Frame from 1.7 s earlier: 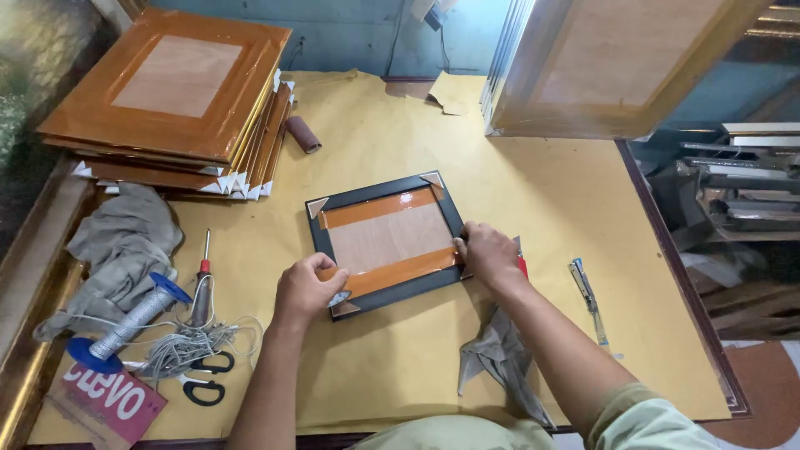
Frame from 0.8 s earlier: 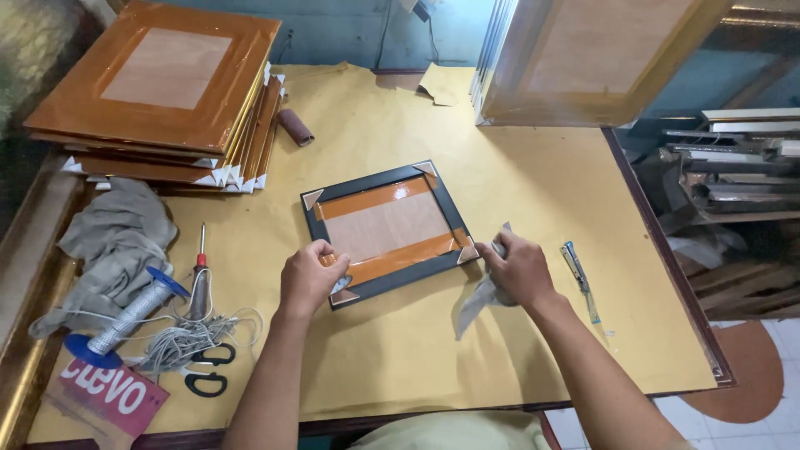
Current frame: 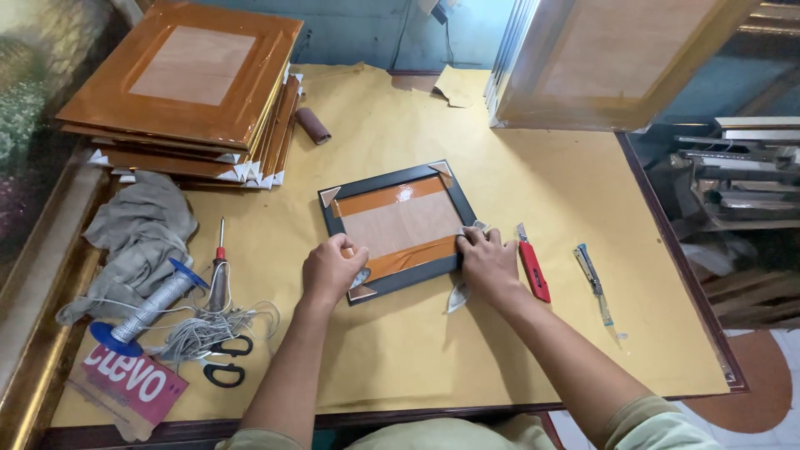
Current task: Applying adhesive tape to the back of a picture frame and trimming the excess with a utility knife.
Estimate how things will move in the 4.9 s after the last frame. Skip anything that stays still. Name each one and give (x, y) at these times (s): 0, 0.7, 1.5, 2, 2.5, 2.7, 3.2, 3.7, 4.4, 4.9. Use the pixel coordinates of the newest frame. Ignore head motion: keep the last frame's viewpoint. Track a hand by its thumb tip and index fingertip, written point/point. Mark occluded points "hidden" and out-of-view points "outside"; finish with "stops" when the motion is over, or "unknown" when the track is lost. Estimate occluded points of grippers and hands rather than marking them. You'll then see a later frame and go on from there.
roll of brown tape: (354, 264) (404, 232) (337, 272) (346, 270) (361, 245) (377, 235) (337, 263) (341, 271) stops
small grey cloth: (465, 269) (469, 261) (471, 262) (471, 262) (473, 260) (473, 260) (476, 260) (476, 260) (467, 257) (418, 278)
left hand: (368, 252)/(356, 256) (411, 211)/(409, 221) (344, 262)/(335, 252) (353, 260)/(348, 255) (359, 231)/(353, 224) (378, 224)/(370, 218) (343, 249)/(335, 246) (350, 259)/(344, 256) stops
right hand: (469, 259)/(459, 239) (476, 269)/(466, 244) (481, 272)/(471, 241) (482, 271)/(470, 242) (482, 270)/(476, 235) (483, 263)/(476, 235) (485, 264)/(476, 237) (487, 265)/(478, 235) (473, 267)/(459, 241) (424, 284)/(409, 260)

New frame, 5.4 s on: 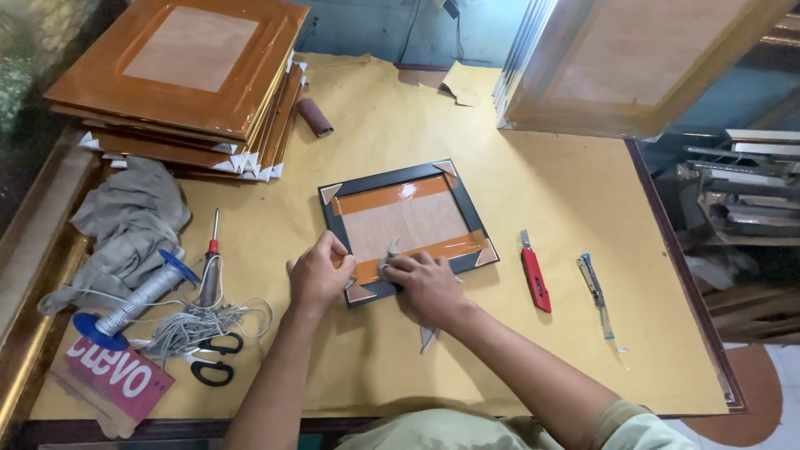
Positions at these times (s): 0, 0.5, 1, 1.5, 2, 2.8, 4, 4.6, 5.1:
roll of brown tape: (341, 267) (332, 275) (328, 278) (325, 275) (323, 276) (334, 293) stops
small grey cloth: (402, 275) (376, 279) (362, 282) (355, 284) (378, 311) (562, 352) stops
red utility knife: (535, 274) (535, 274) (535, 274) (535, 274) (535, 274) (441, 272) (381, 310) (358, 311) (357, 315)
left hand: (350, 259)/(345, 256) (339, 261)/(332, 256) (333, 263)/(326, 260) (336, 273)/(330, 269) (331, 274)/(326, 271) (349, 284)/(336, 267) (347, 286)/(340, 268) stops
right hand: (402, 294)/(386, 277) (390, 297)/(364, 286) (377, 301)/(350, 286) (378, 307)/(352, 293) (395, 315)/(393, 303) (438, 288)/(444, 279) (386, 329)/(400, 325) (368, 324)/(382, 319) (369, 323)/(385, 317)

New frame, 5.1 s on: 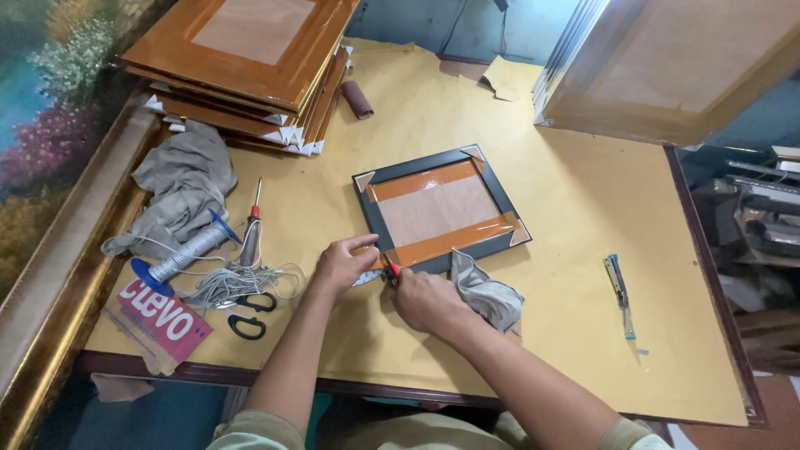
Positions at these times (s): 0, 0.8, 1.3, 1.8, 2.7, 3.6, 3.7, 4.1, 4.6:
black picture frame: (440, 212) (440, 212) (452, 213) (461, 211) (473, 210) stops
roll of brown tape: (366, 264) (367, 285) (402, 269) (410, 244) (483, 275) (424, 249) (417, 241) (424, 245) (433, 245)
red utility knife: (392, 270) (412, 251) (544, 246) (629, 239) stops
left hand: (378, 253)/(375, 240) (377, 291)/(372, 295) (395, 278)/(398, 270) (405, 230)/(404, 219) (481, 288)/(457, 299) (442, 247)/(417, 249) (423, 230)/(413, 241) (441, 255)/(430, 229) (448, 254)/(440, 231)
right hand: (395, 290)/(410, 288) (394, 297)/(407, 249) (518, 259)/(523, 252) (531, 261)/(521, 243) (494, 259)/(493, 267) (538, 212)/(536, 214) (531, 217)/(531, 219) (517, 246)/(547, 225) (516, 250)/(546, 225)

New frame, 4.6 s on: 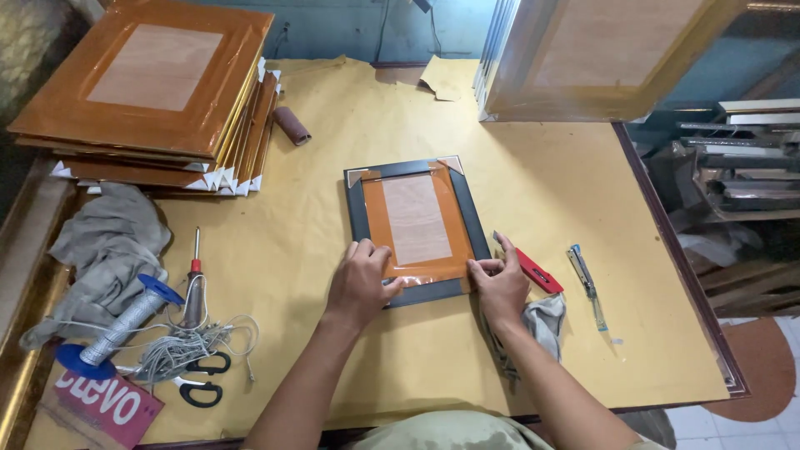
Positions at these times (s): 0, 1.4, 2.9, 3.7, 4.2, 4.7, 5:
roll of brown tape: (382, 276) (392, 275) (354, 276) (365, 276) stops
small grey cloth: (531, 330) (429, 280) (412, 276) (402, 274) (401, 277) (388, 270) (464, 311)
left hand: (399, 282)/(387, 260) (400, 281)/(393, 256) (366, 279)/(357, 267) (375, 272)/(367, 260) (377, 275)/(372, 261) stops
right hand: (470, 264)/(497, 234) (423, 281)/(425, 278) (414, 315)/(397, 276) (407, 296)/(386, 285) (408, 297)/(379, 281) (404, 288)/(383, 274) (476, 277)/(478, 268)

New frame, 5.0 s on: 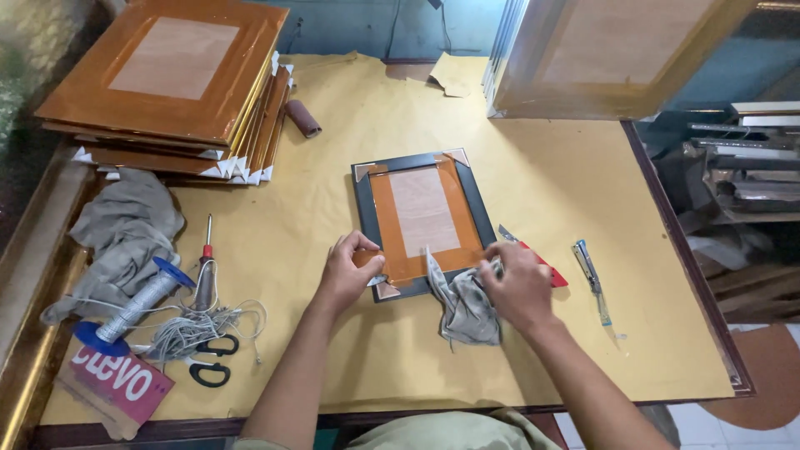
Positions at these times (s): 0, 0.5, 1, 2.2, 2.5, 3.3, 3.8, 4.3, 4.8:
black picture frame: (426, 221) (426, 221) (426, 221) (426, 221) (426, 221) (410, 233) (406, 223) (421, 227) (421, 227)
roll of brown tape: (368, 265) (371, 264) (374, 265) (324, 280) (326, 282) (331, 260) (333, 248) (347, 251) (342, 247)
small grey cloth: (465, 304) (465, 304) (465, 304) (465, 304) (465, 304) (465, 304) (465, 304) (470, 167) (574, 168)
red utility knife: (538, 260) (500, 245) (424, 282) (388, 245) (386, 242) (489, 236) (393, 294) (480, 193) (591, 184)
left hand: (383, 262)/(376, 252) (385, 258)/(379, 250) (387, 259)/(381, 250) (330, 272)/(321, 265) (329, 272)/(319, 267) (342, 278)/(340, 268) (347, 265)/(342, 255) (357, 271)/(350, 263) (369, 277)/(340, 255)
right hand: (482, 265)/(484, 257) (491, 254)/(487, 257) (431, 292)/(411, 268) (382, 276)/(397, 261) (376, 262)/(398, 258) (496, 253)/(490, 223) (405, 312)/(392, 281) (476, 208)/(477, 175) (583, 172)/(582, 176)

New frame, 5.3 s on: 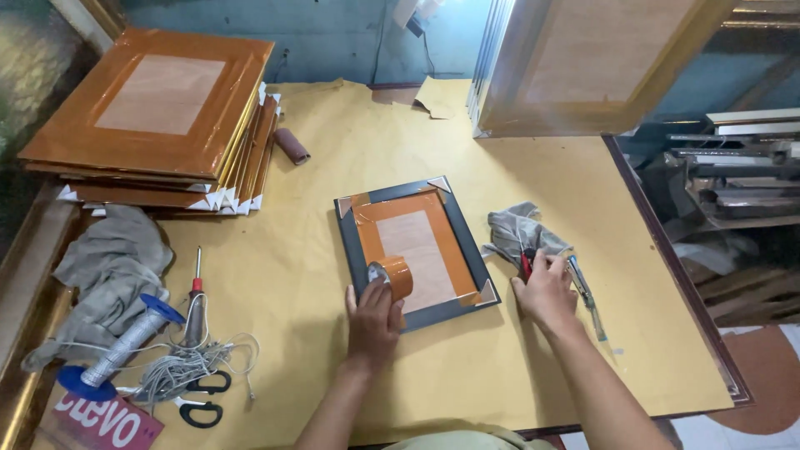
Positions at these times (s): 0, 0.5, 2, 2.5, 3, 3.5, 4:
roll of brown tape: (390, 278) (423, 317) (382, 306) (385, 313) (346, 323) (357, 327) (357, 321)
red utility knife: (525, 262) (533, 278) stops
left hand: (401, 301)/(394, 292) (419, 345)/(404, 352) (392, 308)/(377, 320) (391, 319)/(390, 320) (356, 319)/(343, 302) (371, 329)/(358, 320) (372, 324)/(356, 313)
right hand: (514, 280)/(539, 254) (437, 300)/(440, 304) (465, 261)/(463, 269) (479, 255)/(472, 260) (484, 280)/(489, 278) (480, 294)/(494, 270) (476, 294)/(495, 273)

